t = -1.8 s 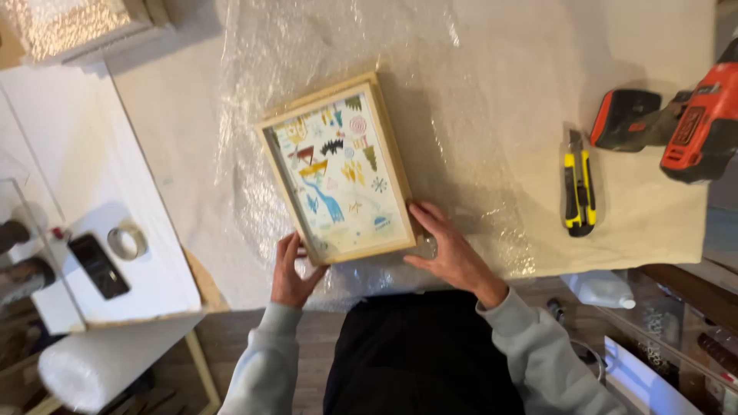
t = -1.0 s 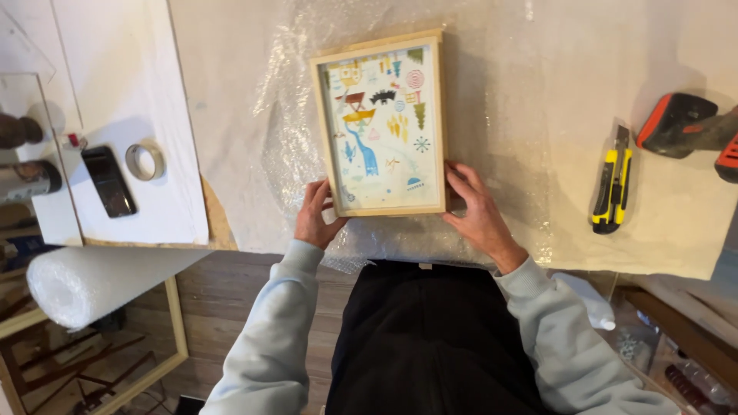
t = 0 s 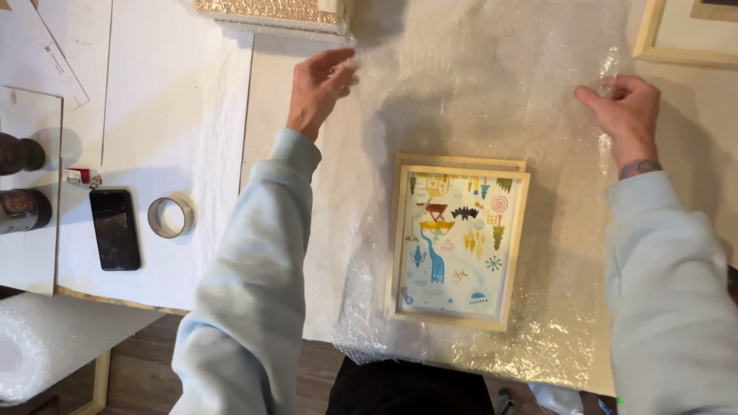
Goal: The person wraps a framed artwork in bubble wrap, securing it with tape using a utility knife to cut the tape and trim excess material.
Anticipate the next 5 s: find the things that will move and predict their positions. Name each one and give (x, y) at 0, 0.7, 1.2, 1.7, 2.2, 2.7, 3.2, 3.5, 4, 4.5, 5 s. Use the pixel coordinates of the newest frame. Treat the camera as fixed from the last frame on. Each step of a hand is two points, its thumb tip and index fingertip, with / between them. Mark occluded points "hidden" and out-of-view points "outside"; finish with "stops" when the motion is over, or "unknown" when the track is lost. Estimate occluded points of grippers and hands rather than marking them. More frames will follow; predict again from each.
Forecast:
bubble wrap sheet: (479, 179) (460, 249) (453, 253) (456, 254) (459, 256) (445, 246) (457, 266) (456, 244) (453, 236) (457, 229) (449, 226)
left hand: (349, 63)/(353, 50) (281, 186)/(288, 178) (352, 250)/(356, 219) (416, 271)/(420, 241) (437, 293)/(445, 260) (434, 287)/(440, 255) (450, 314)/(443, 253) (442, 329)/(447, 251) (453, 319)/(442, 248) (425, 250)/(437, 235) (425, 236)/(429, 236)
right hand: (579, 94)/(606, 84) (629, 198)/(664, 151) (578, 260)/(572, 230) (534, 261)/(531, 246) (494, 339)/(491, 327) (461, 349)/(440, 334) (487, 345)/(482, 341) (483, 286)/(469, 277) (469, 296)/(470, 283) (470, 259)/(468, 250) (458, 255)/(468, 250)

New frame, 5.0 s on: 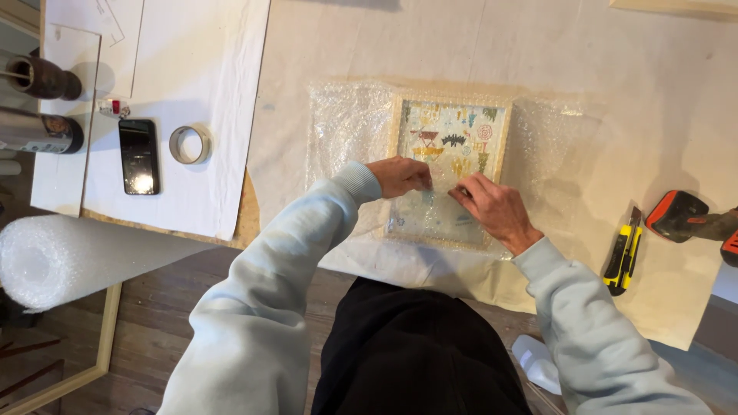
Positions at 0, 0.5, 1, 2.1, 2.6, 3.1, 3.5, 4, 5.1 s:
left hand: (423, 183)/(427, 186) (362, 199)/(378, 187) (319, 194)/(328, 183) (457, 240)/(451, 191) (457, 238)/(451, 192) (460, 237)/(450, 191) (461, 235)/(451, 189) (466, 233)/(455, 186) (464, 219)/(463, 177)
right hand: (452, 194)/(462, 190) (450, 194)/(466, 191) (452, 191)/(468, 190) (469, 210)/(491, 188) (521, 208)/(519, 203) (536, 163)/(561, 153) (579, 149)/(591, 148) (525, 183)/(538, 164) (493, 208)/(500, 192)

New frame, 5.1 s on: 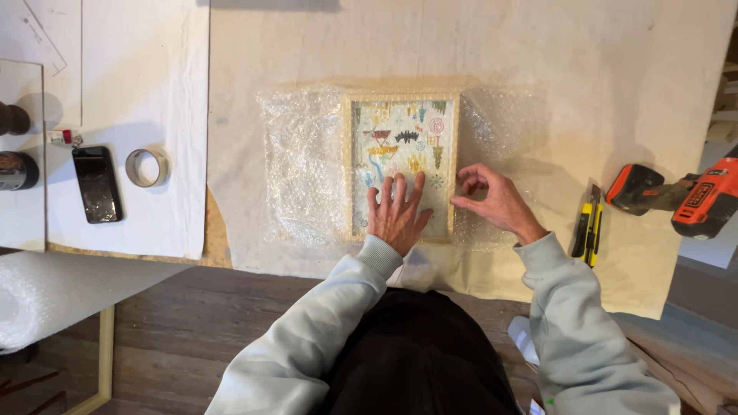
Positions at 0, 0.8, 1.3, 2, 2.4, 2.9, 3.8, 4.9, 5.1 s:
bubble wrap sheet: (399, 166) (391, 171) (383, 177) (381, 176) (387, 180) (366, 181) (340, 165) (356, 165) (357, 163)
left hand: (429, 214)/(420, 172) (419, 214)/(433, 179) (423, 208)/(441, 186) (425, 207)/(439, 189) (424, 203)/(439, 184) (422, 206)/(440, 186) (431, 153)/(438, 114) (414, 88)/(409, 84) (399, 77)/(397, 61)
right hand: (454, 201)/(460, 184) (451, 200)/(455, 191) (446, 194)/(451, 189) (481, 190)/(524, 168) (490, 184)/(501, 178) (448, 180)/(456, 154) (404, 182)/(407, 169) (387, 179)/(401, 145) (390, 180)/(403, 150)

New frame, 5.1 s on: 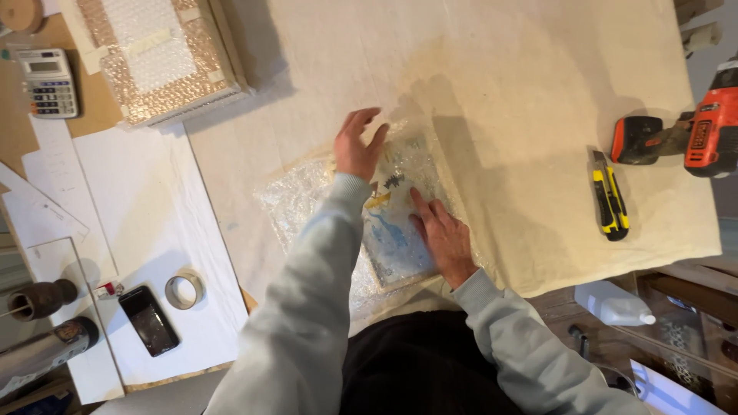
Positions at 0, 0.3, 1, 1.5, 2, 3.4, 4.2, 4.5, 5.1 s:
wood-framed colorful artwork: (399, 209) (399, 209) (399, 209) (399, 209) (399, 209) (413, 194) (416, 196) (423, 219) (416, 275)
bubble wrap sheet: (376, 216) (374, 214) (371, 214) (385, 207) (390, 211) (381, 206) (385, 200) (394, 204) (408, 235)
left hand: (386, 127)/(380, 114) (348, 209)/(323, 195) (367, 210)/(331, 188) (426, 192)/(411, 139) (432, 200)/(417, 138) (457, 258)/(446, 267) (437, 276)/(432, 272) (408, 297)/(398, 283) (358, 297)/(358, 292)
right hand: (411, 220)/(413, 190) (410, 218)/(410, 190) (415, 224)/(409, 196) (413, 259)/(411, 227) (454, 185)/(449, 141) (411, 123)/(408, 117) (426, 126)/(437, 120) (487, 156)/(487, 153) (499, 286)/(501, 281)

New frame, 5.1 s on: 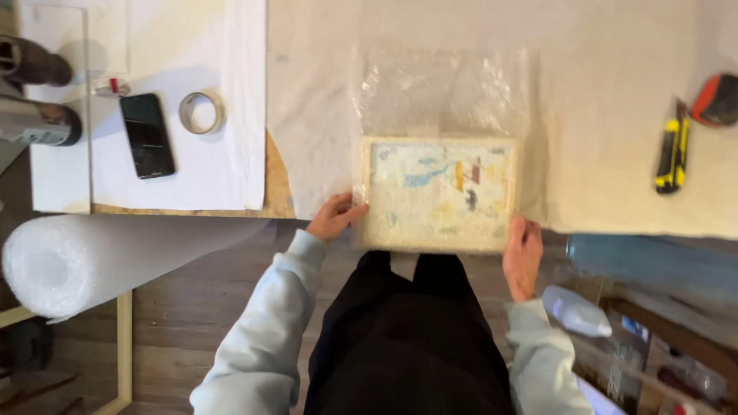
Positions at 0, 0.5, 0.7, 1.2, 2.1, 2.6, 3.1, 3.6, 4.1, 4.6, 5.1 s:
wood-framed colorful artwork: (438, 193) (434, 182) (437, 182) (440, 183) (440, 169) stops
bubble wrap sheet: (441, 153) (433, 138) (436, 141) (437, 141) (439, 142) (447, 136) (450, 131) (452, 130) (438, 127) stops
yellow and black utility knife: (672, 149) (672, 149) (672, 149) (672, 149) (672, 149) (676, 138) (442, 200) (446, 193) (447, 197) (442, 186) (442, 186)
roll of masking tape: (201, 113) (201, 113) (201, 113) (201, 113) (201, 113) (201, 113) (201, 113) (201, 113) (201, 113) (170, 104) (139, 165)
left hand: (364, 205)/(362, 204) (361, 199)/(355, 187) (364, 198)/(357, 188) (360, 190)/(348, 178) (446, 255)/(465, 215) (446, 245)/(466, 214) (444, 241)/(462, 214) (434, 249)/(449, 225) (407, 239)/(415, 213) (201, 127)/(191, 104) (186, 203)/(180, 179)
right hand: (519, 219)/(516, 221) (513, 208)/(512, 212) (515, 207)/(519, 202) (518, 204)/(521, 199) (544, 191)/(549, 192) (666, 173)/(682, 161) (465, 218)/(455, 197) (464, 216)/(456, 196) (462, 220)/(466, 195) (349, 201)/(351, 178) (209, 180)/(211, 160)

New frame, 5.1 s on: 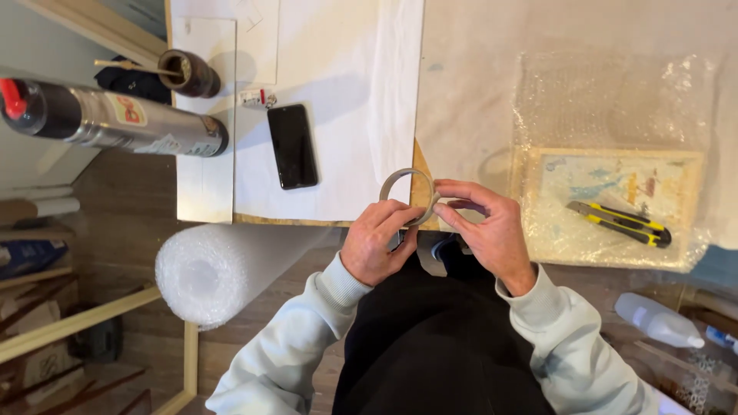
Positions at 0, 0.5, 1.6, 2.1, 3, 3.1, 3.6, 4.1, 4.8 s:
roll of masking tape: (407, 197) (415, 215) (436, 229) (406, 226) (387, 124) stops
strip of masking tape: hidden (464, 222) (470, 244) (506, 223) (694, 307) (729, 319) (731, 300) outside (682, 250)
left hand: (412, 230)/(419, 208) (416, 238)/(439, 196) (444, 244)/(438, 235) (408, 223)/(409, 226) (682, 345)/(690, 292) (672, 329)/(665, 307) (709, 307)/(707, 294) outside outside
right hand: (439, 208)/(439, 189) (490, 214)/(488, 205) (466, 255)/(502, 210) (453, 249)/(458, 243) (702, 315)/(694, 306) (735, 314)/(727, 306) outside (730, 270)/(723, 264) (629, 240)/(622, 244)

